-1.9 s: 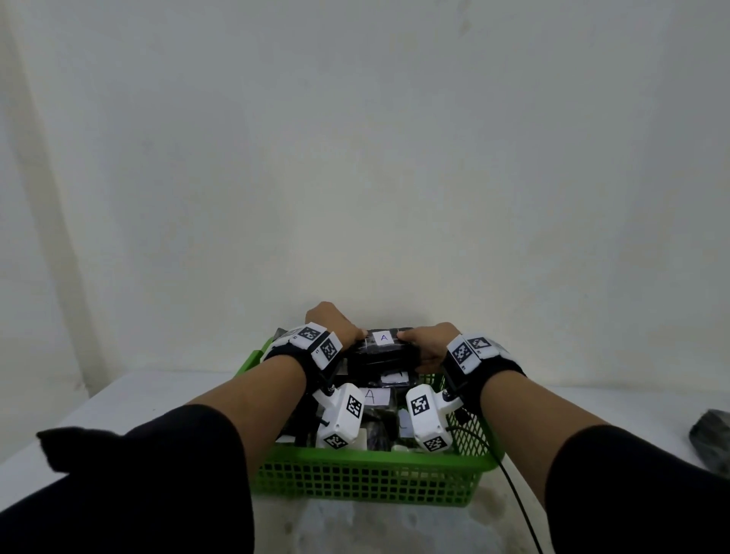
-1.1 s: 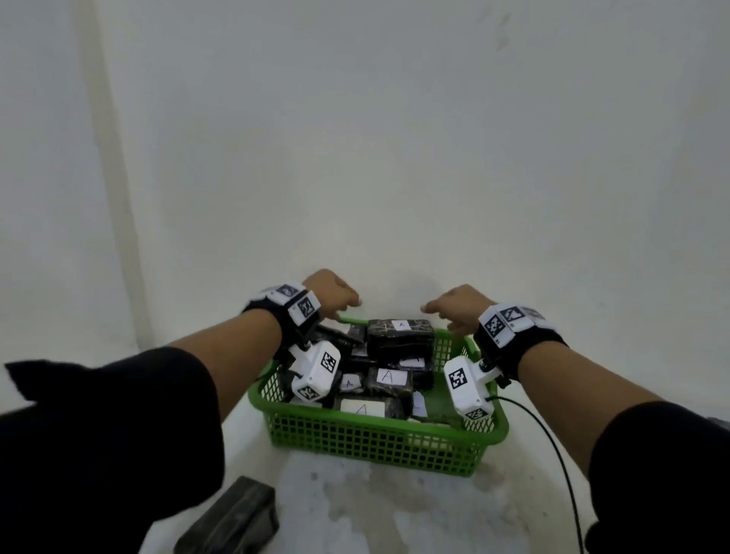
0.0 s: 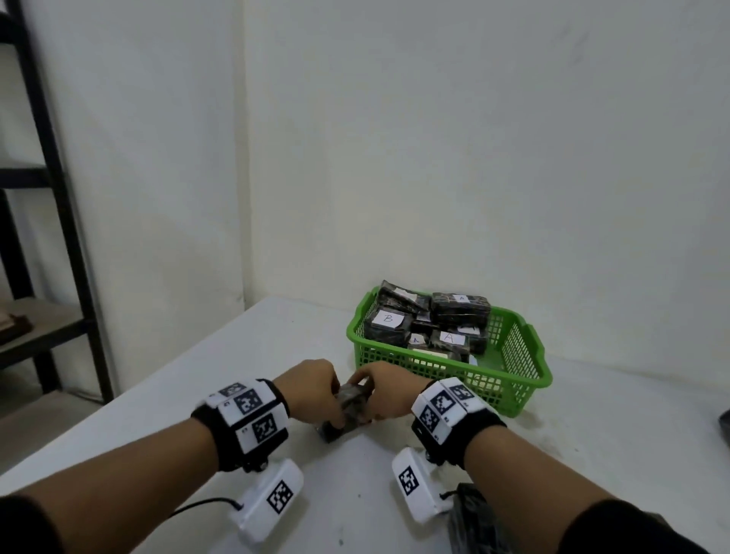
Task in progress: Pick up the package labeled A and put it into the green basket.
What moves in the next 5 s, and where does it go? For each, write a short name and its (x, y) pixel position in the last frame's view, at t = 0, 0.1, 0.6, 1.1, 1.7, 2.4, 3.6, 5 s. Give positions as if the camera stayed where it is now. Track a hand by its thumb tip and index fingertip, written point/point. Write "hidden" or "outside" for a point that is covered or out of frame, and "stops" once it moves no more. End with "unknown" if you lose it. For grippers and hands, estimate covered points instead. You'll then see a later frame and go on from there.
small black wrapped package labeled A: (347, 410) (351, 395) (435, 360) (435, 361) (439, 361) (441, 359) (432, 347) (443, 365)
left hand: (341, 423)/(333, 406) (342, 408)/(345, 385) (443, 392)/(446, 342) (433, 383)/(442, 343) (435, 386)/(443, 345) (438, 387)/(446, 346) (426, 373)/(433, 331) (442, 391)/(450, 352)
right hand: (363, 415)/(349, 386) (364, 405)/(355, 380) (444, 368)/(447, 348) (455, 366)/(453, 354) (451, 374)/(452, 353) (447, 370)/(447, 353) (463, 366)/(452, 344) (452, 371)/(443, 359)

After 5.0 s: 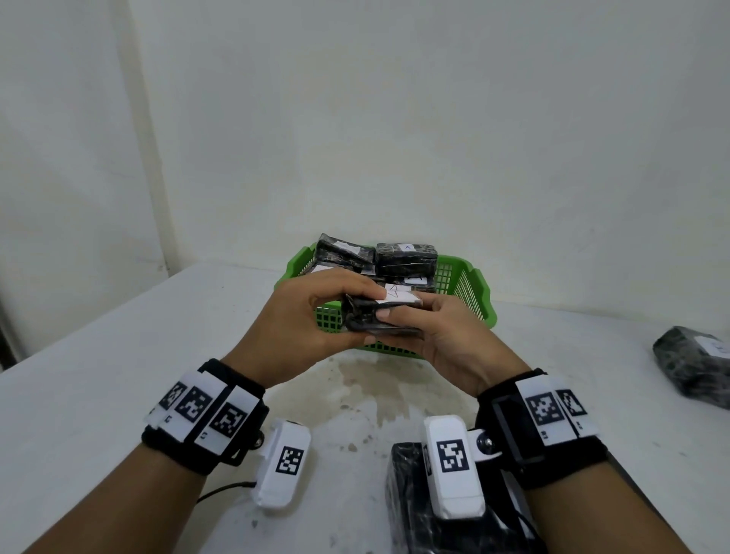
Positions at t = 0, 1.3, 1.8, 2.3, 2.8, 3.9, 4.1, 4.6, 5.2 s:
small black wrapped package labeled A: (381, 314) (367, 301) (371, 305) (378, 305) (383, 300) (375, 291) (372, 293) (378, 295) (369, 302)
left hand: (370, 339)/(378, 294) (366, 333)/(365, 276) (365, 332)/(371, 277) (373, 320)/(374, 264) (381, 330)/(379, 276) (377, 321)/(361, 252) (371, 332)/(358, 254) (371, 331)/(366, 265) (372, 324)/(368, 283)
right hand: (384, 317)/(376, 305) (384, 310)/(379, 293) (390, 302)/(385, 296) (377, 313)/(383, 266) (384, 292)/(367, 292) (384, 322)/(392, 262) (379, 315)/(382, 266) (382, 294)/(389, 264) (375, 316)/(383, 275)

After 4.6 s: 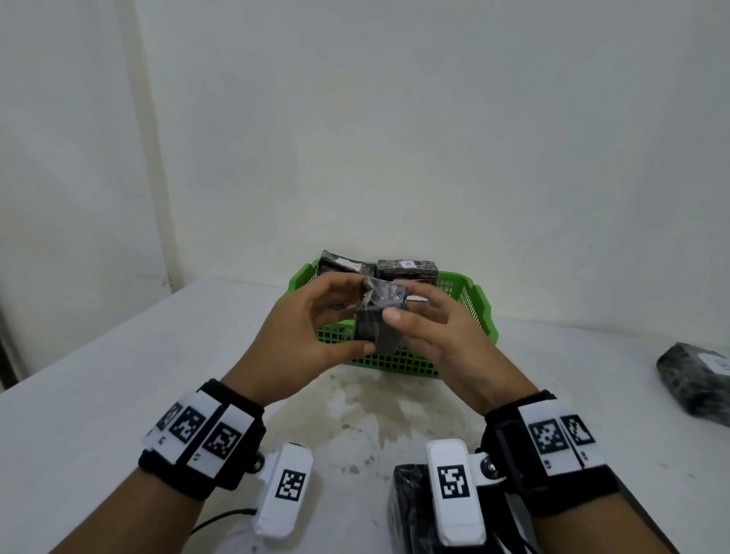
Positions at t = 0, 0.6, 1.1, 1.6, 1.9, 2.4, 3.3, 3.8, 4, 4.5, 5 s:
small black wrapped package labeled A: (380, 314) (371, 321) (371, 327) (412, 309) (450, 292) (448, 301) (435, 322) stops
left hand: (373, 350)/(367, 285) (373, 343)/(369, 303) (368, 339)/(372, 303) (402, 299)/(393, 272) (430, 279)/(424, 268) (431, 296)/(427, 292) (429, 316)/(412, 317) stops
right hand: (383, 314)/(390, 283) (376, 335)/(384, 294) (376, 308)/(359, 320) (418, 314)/(406, 307) (463, 288)/(454, 290) (455, 296)/(465, 306) (460, 309)/(463, 311) (449, 314)/(460, 313) stops

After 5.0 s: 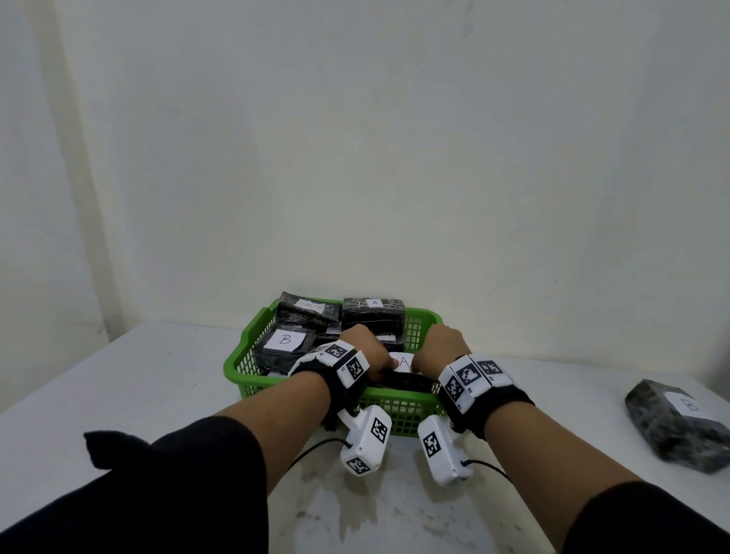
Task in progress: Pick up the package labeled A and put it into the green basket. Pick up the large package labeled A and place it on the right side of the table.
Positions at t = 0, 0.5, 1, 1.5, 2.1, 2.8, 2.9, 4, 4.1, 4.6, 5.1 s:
small black wrapped package labeled A: (403, 370) (406, 370) (409, 370) (409, 370) (401, 366) (399, 368) (398, 369) (424, 382) stops
left hand: (400, 364)/(384, 364) (398, 363)/(385, 363) (392, 344)/(382, 348) (392, 367)/(392, 350) (376, 373)/(375, 364) (377, 378)/(380, 362) (378, 371)/(384, 358) (419, 360)/(403, 319) (431, 387)/(413, 336) outside/(457, 523) outside/(455, 544)
right hand: (419, 357)/(427, 356) (426, 359)/(433, 356) (427, 350)/(418, 346) (429, 357)/(415, 337) (409, 354)/(414, 363) (409, 359)/(408, 358) (406, 360)/(409, 359) (446, 387)/(456, 326) (464, 414)/(474, 339) outside/(540, 499) outside/(540, 542)

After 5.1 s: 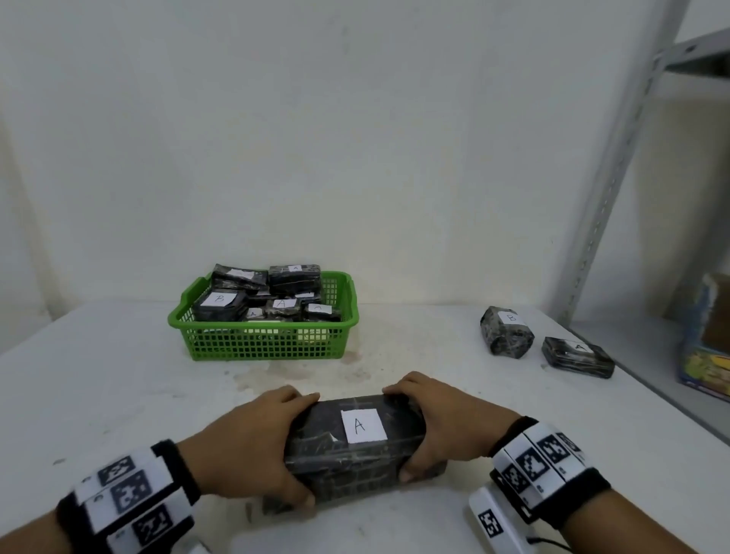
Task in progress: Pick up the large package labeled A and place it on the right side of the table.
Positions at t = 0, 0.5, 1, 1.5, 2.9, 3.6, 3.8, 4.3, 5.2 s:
large black wrapped package labeled A: (356, 445) (313, 333) (312, 319) (325, 320) (313, 316) (319, 315) (314, 327) (297, 330) (296, 328)
left hand: (320, 503)/(326, 390) (281, 337)/(255, 286) (276, 319)/(247, 288) (293, 334)/(264, 299) (280, 341)/(237, 280) (279, 330)/(247, 267) (273, 319)/(273, 305) (265, 327)/(258, 301) (259, 340)/(245, 294)
right hand: (400, 473)/(383, 390) (348, 347)/(368, 292) (335, 314)/(352, 294) (355, 316)/(357, 303) (339, 345)/(351, 293) (363, 306)/(353, 307) (354, 313)/(350, 307) (321, 349)/(339, 305) (366, 294)/(338, 300)

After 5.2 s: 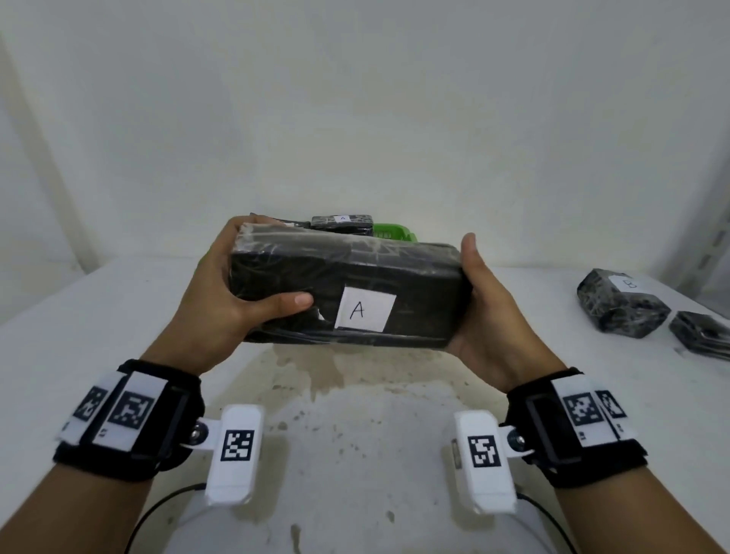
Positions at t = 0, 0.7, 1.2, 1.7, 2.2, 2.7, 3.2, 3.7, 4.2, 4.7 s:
large black wrapped package labeled A: (349, 288) (361, 289) (367, 297) (365, 295) (368, 286) (379, 297) (374, 302) (384, 299) (388, 288) (384, 284)
left hand: (305, 302)/(284, 238) (305, 263)/(335, 269) (327, 285)/(330, 273) (323, 279)/(330, 271) (304, 291)/(283, 226) (313, 269)/(328, 268) (324, 280)/(327, 271) (327, 269)/(335, 266) (323, 313)/(319, 282) (314, 312)/(302, 258)
right hand: (458, 240)/(410, 251) (433, 269)/(412, 281) (409, 296)/(423, 268) (419, 285)/(428, 262) (427, 276)/(429, 257) (439, 279)/(425, 274) (408, 316)/(411, 274) (433, 272)/(425, 273) (448, 270)/(467, 194) (485, 237)/(430, 249)

